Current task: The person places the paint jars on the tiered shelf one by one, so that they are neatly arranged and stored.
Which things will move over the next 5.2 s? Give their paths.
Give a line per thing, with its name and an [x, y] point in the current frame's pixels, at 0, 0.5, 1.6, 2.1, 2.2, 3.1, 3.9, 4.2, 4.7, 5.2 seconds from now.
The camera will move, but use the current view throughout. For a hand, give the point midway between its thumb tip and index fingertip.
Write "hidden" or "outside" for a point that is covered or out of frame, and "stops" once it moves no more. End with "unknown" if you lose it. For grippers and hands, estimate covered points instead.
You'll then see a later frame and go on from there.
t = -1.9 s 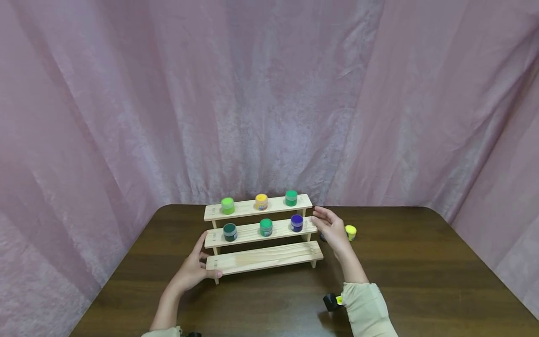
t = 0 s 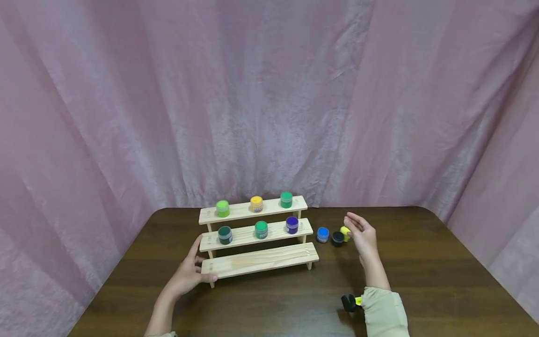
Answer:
bright yellow paint jar: [345, 233] [345, 233] [345, 233] [345, 232] [345, 232] [346, 235] [351, 228] [349, 222] [339, 217] [325, 212]
right hand: [344, 216] [349, 221] [342, 230] [341, 233] [342, 233] [345, 233] [350, 226] [348, 220] [338, 213] [324, 210]

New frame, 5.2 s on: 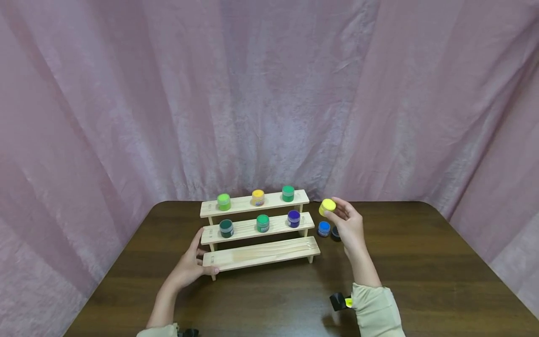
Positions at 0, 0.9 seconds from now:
bright yellow paint jar: [328, 207] [293, 210]
right hand: [326, 204] [291, 206]

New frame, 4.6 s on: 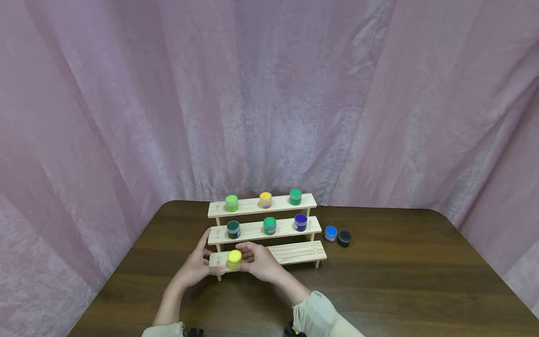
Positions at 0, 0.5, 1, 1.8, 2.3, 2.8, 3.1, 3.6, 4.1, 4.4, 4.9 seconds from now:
right hand: [234, 256] [241, 250] [251, 244] [271, 226] [286, 216] [304, 211] [311, 208] [325, 209] [337, 211] [340, 213] [341, 221]

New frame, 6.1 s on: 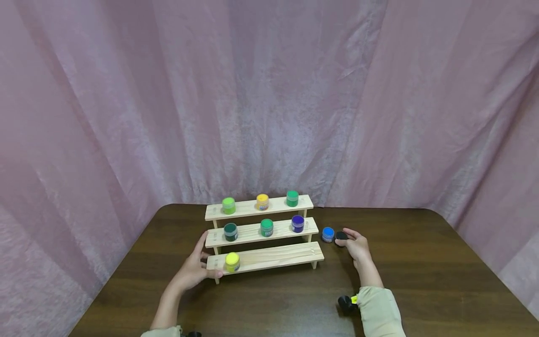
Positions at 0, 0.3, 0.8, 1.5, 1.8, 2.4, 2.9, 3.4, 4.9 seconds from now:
black paint jar: [341, 239] [341, 238] [342, 237] [343, 236] [344, 236] [344, 232] [344, 228] [343, 228] [320, 229]
right hand: [337, 233] [336, 234] [338, 233] [339, 232] [341, 232] [340, 228] [340, 224] [338, 224] [314, 224]

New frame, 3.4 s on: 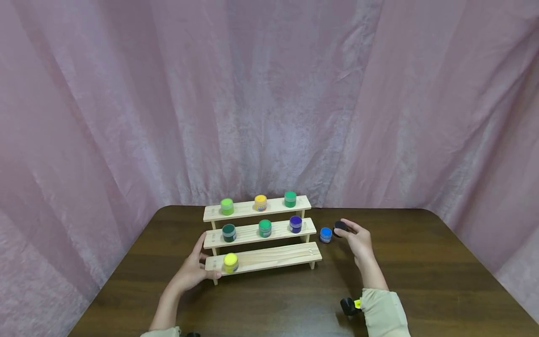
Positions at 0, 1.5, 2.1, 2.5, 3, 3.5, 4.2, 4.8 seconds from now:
black paint jar: [340, 228] [318, 229] [306, 232] [297, 235] [282, 241] [273, 244] [269, 250] [268, 254]
right hand: [335, 224] [312, 225] [301, 229] [291, 232] [276, 237] [266, 240] [263, 247] [263, 251]

